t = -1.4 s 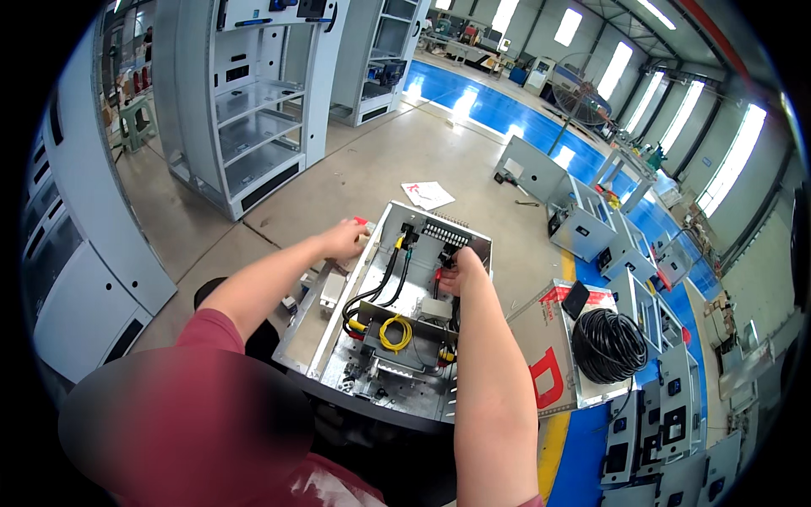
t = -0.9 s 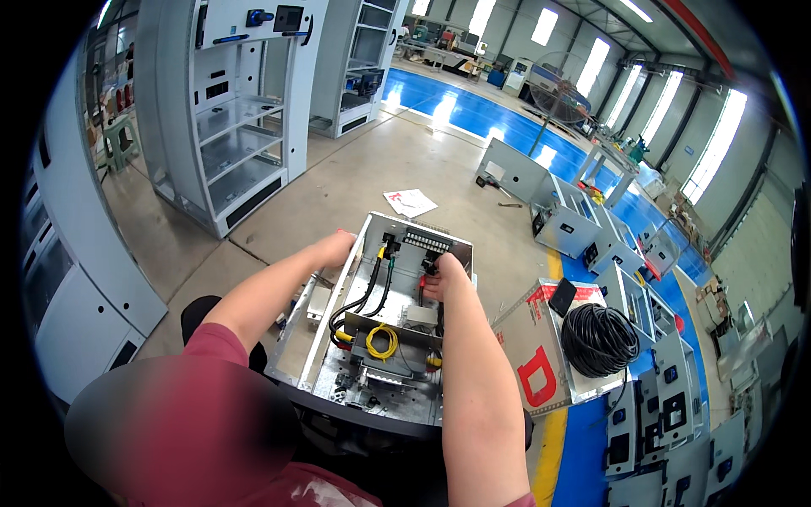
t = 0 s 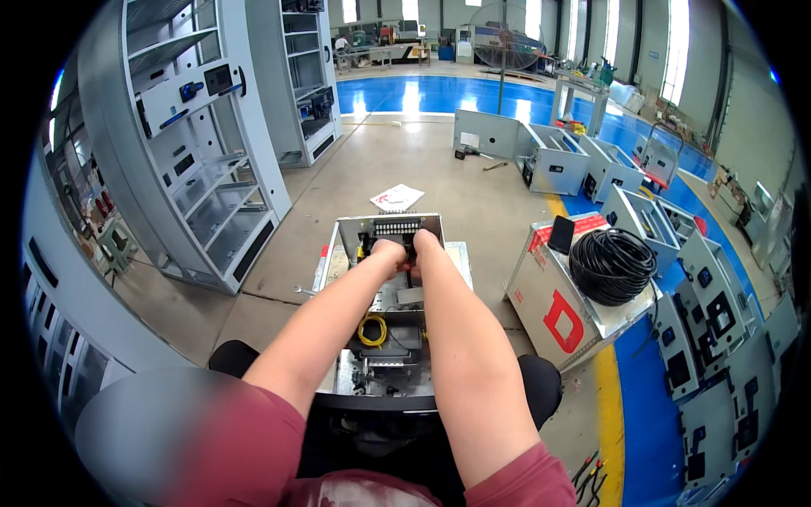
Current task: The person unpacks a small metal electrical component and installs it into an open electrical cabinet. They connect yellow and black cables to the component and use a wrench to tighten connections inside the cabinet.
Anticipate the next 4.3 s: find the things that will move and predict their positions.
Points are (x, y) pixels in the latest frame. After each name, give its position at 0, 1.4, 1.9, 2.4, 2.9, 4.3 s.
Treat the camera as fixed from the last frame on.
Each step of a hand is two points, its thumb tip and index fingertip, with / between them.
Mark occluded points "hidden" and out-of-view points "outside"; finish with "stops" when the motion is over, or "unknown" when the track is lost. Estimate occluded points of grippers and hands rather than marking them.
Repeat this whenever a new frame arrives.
left hand: (402, 256)/(406, 253) (385, 260)/(389, 257) (389, 242)/(394, 241) (386, 256)/(393, 259) (389, 260)/(396, 261) (394, 258)/(401, 258)
right hand: (414, 238)/(407, 245) (395, 246)/(388, 252) (407, 238)/(400, 241) (399, 245)/(392, 251) (399, 247)/(395, 253) (405, 243)/(399, 251)

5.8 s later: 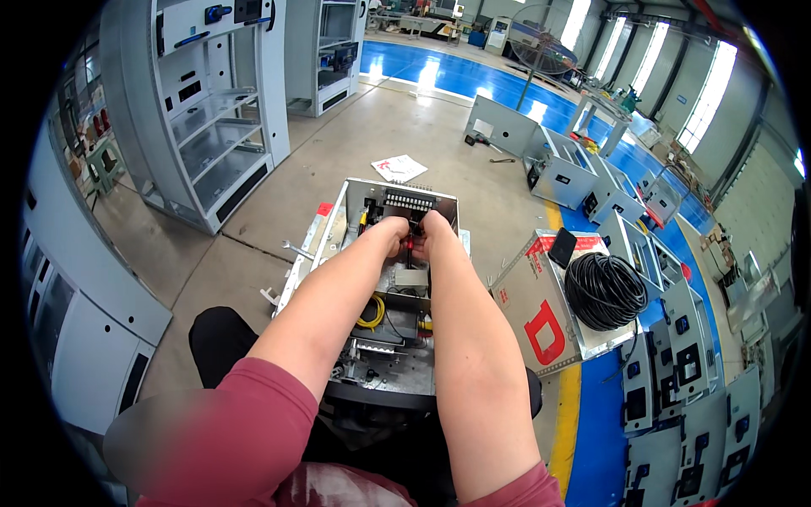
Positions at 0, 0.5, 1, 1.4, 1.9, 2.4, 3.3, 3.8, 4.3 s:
silver open-end wrench: (299, 250) (299, 250) (299, 250) (299, 250) (299, 250) (299, 250) (299, 250) (325, 251) (357, 239)
left hand: (405, 230)/(412, 232) (415, 232)/(420, 235) (410, 229)/(415, 232) (409, 230)/(414, 235) (413, 231)/(419, 234) (415, 243)/(419, 243) (310, 219)/(315, 215) (311, 248)/(311, 249) (349, 258)/(353, 247)
right hand: (419, 221)/(412, 226) (426, 223)/(420, 228) (422, 221)/(415, 227) (420, 220)/(413, 225) (422, 222)/(414, 226) (428, 222)/(421, 226) (423, 233)/(425, 241) (431, 239)/(430, 252) (379, 223)/(375, 207)

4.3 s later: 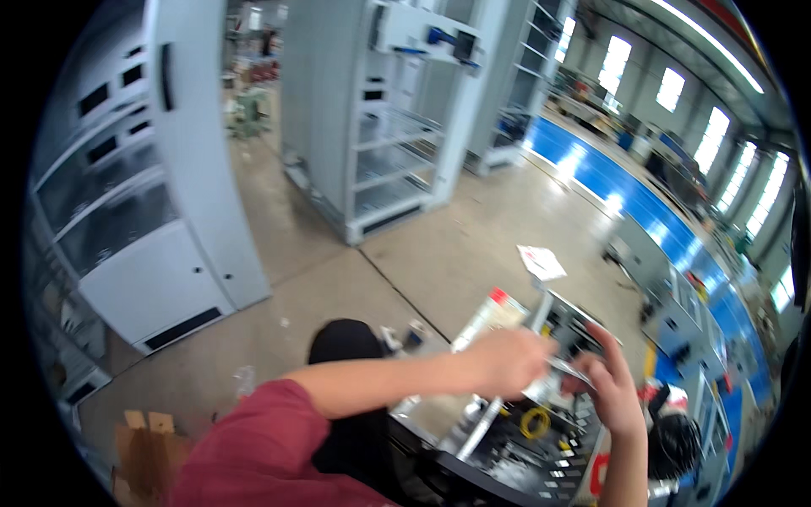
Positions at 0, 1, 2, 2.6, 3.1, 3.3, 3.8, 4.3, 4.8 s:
silver open-end wrench: (565, 369) (632, 425) (632, 466) (624, 443) (613, 398) (591, 367) (580, 351) (579, 345) (579, 336)
left hand: (531, 370)/(536, 360) (532, 407)/(544, 390) (550, 358)/(557, 355) (606, 335)/(594, 338) (499, 293)/(497, 303) (509, 324)/(511, 324) (518, 348)/(513, 346) (516, 355)/(520, 349) (524, 361)/(524, 353)
right hand: (590, 362)/(580, 339) (659, 430)/(647, 429) (661, 462)/(651, 467) (626, 456)/(633, 454) (609, 409)/(618, 399) (589, 376)/(594, 365) (578, 358)/(583, 349) (581, 348)/(586, 344) (581, 337)/(585, 335)

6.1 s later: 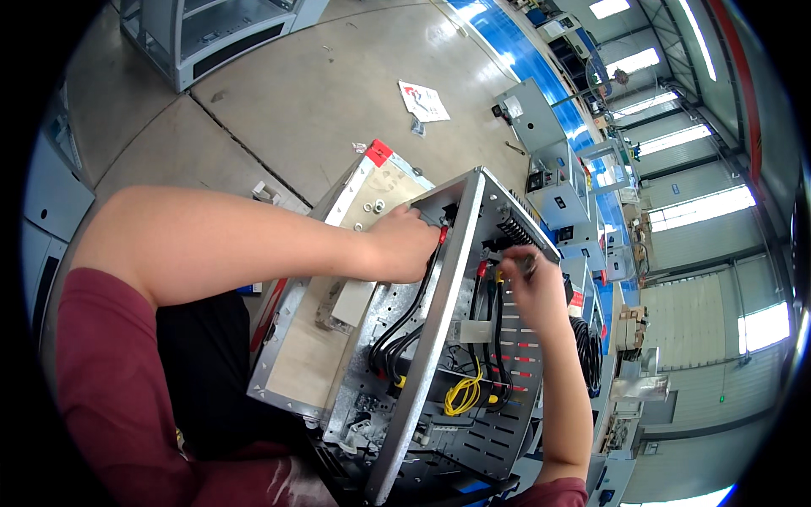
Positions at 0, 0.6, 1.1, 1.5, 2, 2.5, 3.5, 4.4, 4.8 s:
silver open-end wrench: (514, 264) (524, 263) (492, 293) (552, 270) (559, 270) (530, 276) (511, 267) (527, 265) (527, 257)
left hand: (416, 259)/(422, 249) (427, 263)/(424, 249) (426, 261)/(424, 248) (430, 248)/(430, 231) (452, 242)/(438, 239) (459, 209)/(456, 253) (446, 192)/(461, 239) (324, 379)/(350, 314) (375, 313)/(383, 274)
right hand: (508, 269)/(506, 264) (524, 259)/(522, 258) (493, 300)/(488, 284) (554, 276)/(550, 276) (587, 276)/(570, 276) (540, 273)/(517, 275) (509, 271)/(513, 265) (526, 262)/(536, 261) (523, 253)/(534, 250)

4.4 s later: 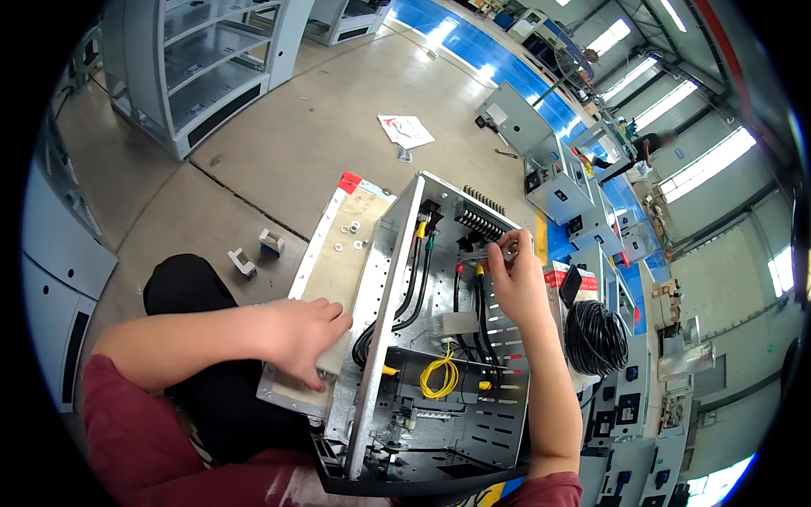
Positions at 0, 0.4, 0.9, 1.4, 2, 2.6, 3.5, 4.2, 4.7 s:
silver open-end wrench: (495, 250) (495, 243) (487, 263) (452, 299) (537, 252) (541, 247) (489, 239) (486, 234) (479, 285)
left hand: (322, 380)/(340, 321) (354, 313)/(359, 281) (380, 284)/(385, 286) (384, 271)/(402, 271) (417, 228)/(443, 244) (465, 287)/(458, 286) (450, 291)/(444, 299) (462, 298)/(437, 282) (479, 294)/(464, 284)
right hand: (492, 247)/(504, 244) (490, 240)/(501, 235) (479, 266)/(486, 264) (458, 309)/(457, 300) (535, 243)/(546, 243) (531, 236)/(541, 236) (488, 248)/(498, 236) (489, 239)/(498, 226) (483, 291)/(478, 282)

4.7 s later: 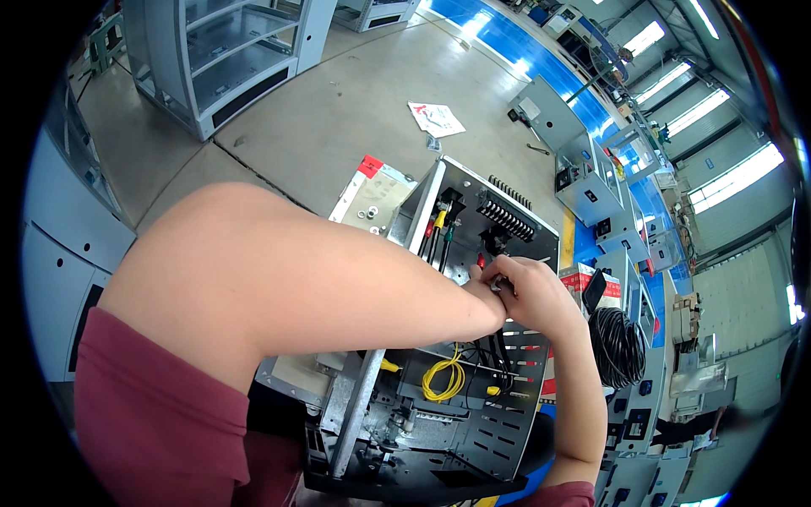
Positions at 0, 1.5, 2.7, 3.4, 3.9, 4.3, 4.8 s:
silver open-end wrench: (497, 281) (497, 264) (495, 274) (538, 242) (521, 242) (520, 241) (505, 239)
left hand: (497, 291)/(483, 279) (509, 299)/(474, 261) (496, 297)/(465, 260) (486, 305)/(459, 266) (494, 306)/(468, 254) (498, 302)/(467, 256) (500, 304)/(473, 273)
right hand: (501, 289)/(496, 278) (496, 264)/(501, 273) (487, 288)/(488, 275) (534, 231)/(548, 244) (541, 218)/(549, 240) (524, 239)/(524, 231) (512, 240)/(513, 244)

